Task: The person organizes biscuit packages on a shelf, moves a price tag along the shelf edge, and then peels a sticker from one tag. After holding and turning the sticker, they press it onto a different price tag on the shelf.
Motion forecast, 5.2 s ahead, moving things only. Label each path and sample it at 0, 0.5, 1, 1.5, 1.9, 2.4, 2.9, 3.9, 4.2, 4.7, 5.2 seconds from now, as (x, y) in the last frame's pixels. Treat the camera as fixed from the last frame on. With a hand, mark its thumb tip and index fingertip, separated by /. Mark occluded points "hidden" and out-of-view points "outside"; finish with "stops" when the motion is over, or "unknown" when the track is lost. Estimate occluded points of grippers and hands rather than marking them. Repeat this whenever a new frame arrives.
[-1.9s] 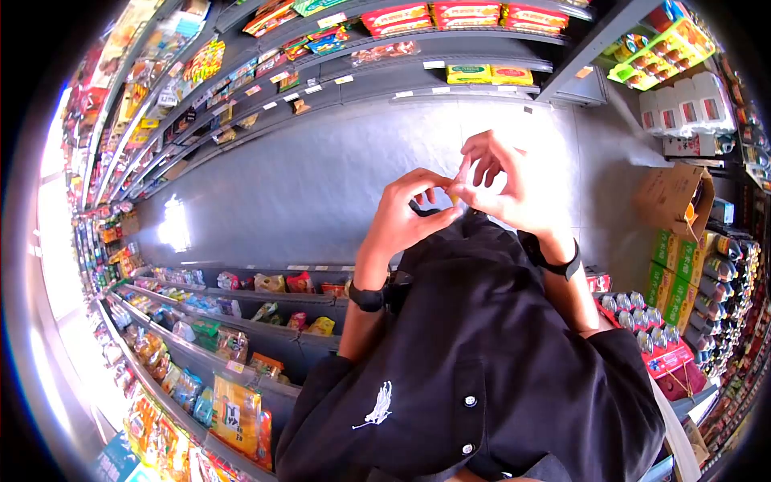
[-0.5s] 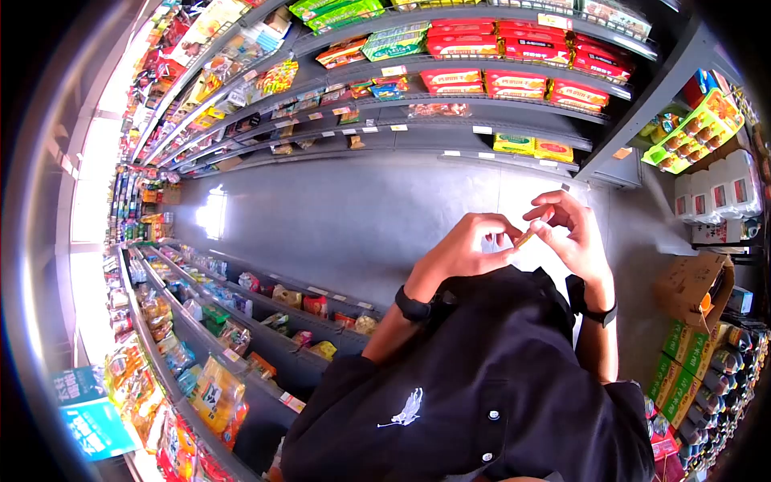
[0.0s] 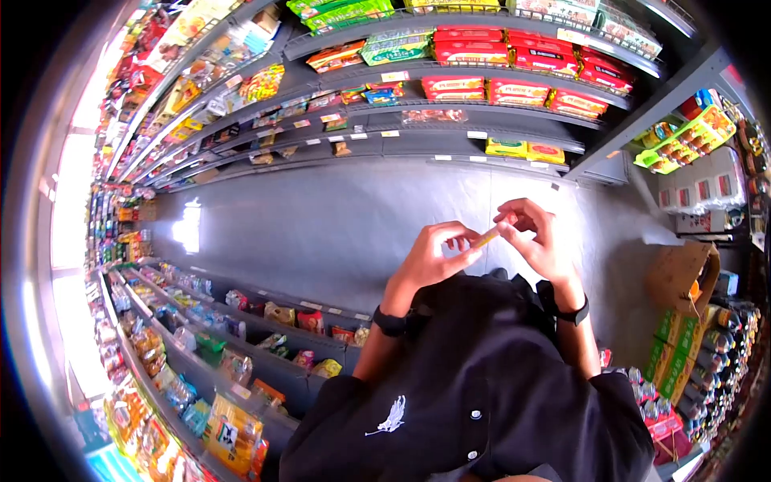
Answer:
yellow and red price tag: (488, 236) (397, 214) (399, 207) (525, 172) (601, 158) (615, 126) (599, 113) (606, 95) stops
left hand: (475, 252)/(477, 243) (388, 226)/(392, 224) (391, 219)/(394, 215) (518, 186)/(514, 178) (593, 165)/(590, 155) (610, 128)/(607, 118) (590, 110)/(587, 109) (600, 96)/(598, 92) (604, 92)/(602, 89) (606, 90)/(604, 87) (601, 94)/(598, 91)
right hand: (499, 227)/(501, 212) (402, 205)/(407, 194) (401, 197)/(407, 187) (536, 165)/(532, 153) (609, 162)/(606, 148) (627, 131)/(621, 122) (624, 113)/(623, 110) (619, 106)/(633, 106) stops

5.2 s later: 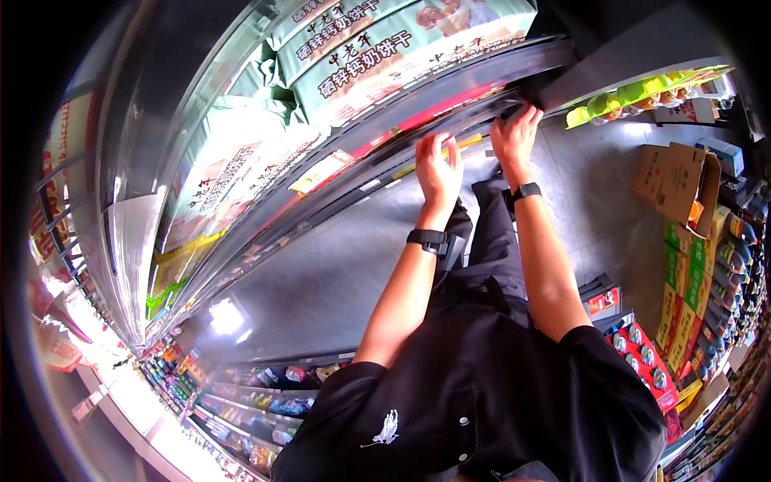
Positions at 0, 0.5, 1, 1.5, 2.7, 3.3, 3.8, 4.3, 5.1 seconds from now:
yellow and red price tag: (467, 130) (439, 144) (430, 142) (431, 146) (457, 149) (447, 164) (423, 214) (401, 250) hidden
left hand: (452, 140)/(446, 138) (435, 152)/(431, 148) (427, 141)/(424, 136) (433, 137)/(429, 131) (452, 130)/(449, 135) (445, 131)/(442, 134) (445, 183)/(440, 178) (322, 394)/(322, 390) (288, 481)/(285, 478)
right hand: (506, 119)/(524, 100) (502, 119)/(505, 99) (485, 139)/(480, 115) (484, 144)/(477, 112) (495, 147)/(476, 108) (495, 146)/(470, 111) (494, 153)/(469, 113) (343, 274)/(344, 267) (203, 472)/(201, 475)

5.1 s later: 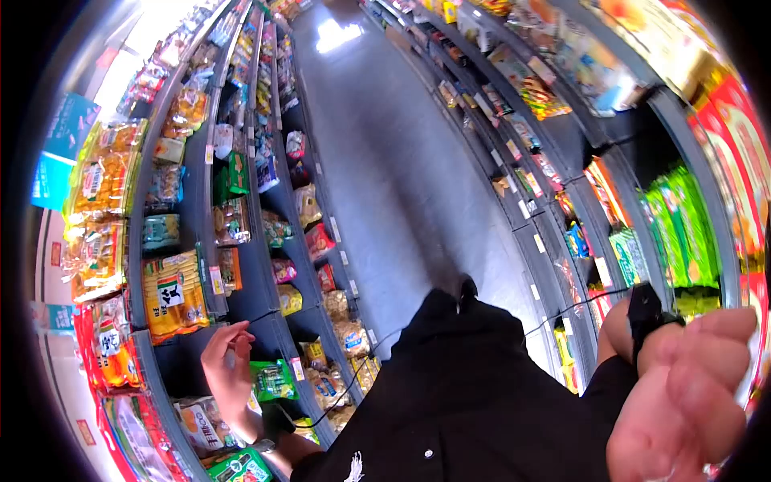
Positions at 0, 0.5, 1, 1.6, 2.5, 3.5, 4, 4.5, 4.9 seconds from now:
left hand: (244, 337)/(245, 326) (119, 122)/(136, 85) (195, 23)/(207, 7) outside outside (514, 66)/(533, 48) (512, 78)/(536, 52) (515, 88)/(537, 58) (452, 67)/(461, 66)

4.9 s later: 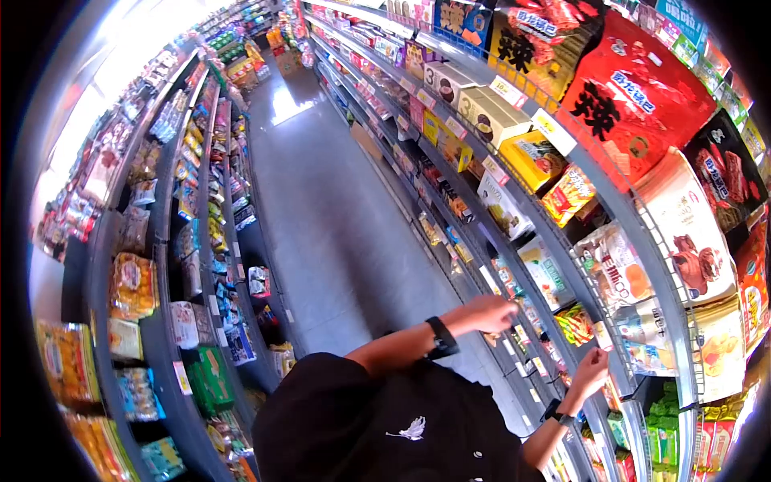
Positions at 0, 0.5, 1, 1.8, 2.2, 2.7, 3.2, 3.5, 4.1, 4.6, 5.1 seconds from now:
yellow and red price tag marked 6: (455, 127) (455, 127) (455, 127) (428, 100) (440, 112) (428, 102) stops
left hand: (505, 321)/(513, 315) (371, 272)/(372, 272) (342, 212)/(341, 212) (351, 124)/(351, 125) (359, 117)/(360, 118) (393, 99)/(398, 95) (409, 98)/(420, 88) (410, 98)/(420, 86) (413, 97)/(420, 86) (415, 98)/(420, 90) (418, 98)/(420, 93)
right hand: (596, 347)/(594, 352) (466, 261)/(470, 270) (434, 190)/(437, 191) (424, 104)/(431, 94) (437, 108)/(443, 105) (429, 98)/(431, 96) (432, 102)/(434, 97) stops

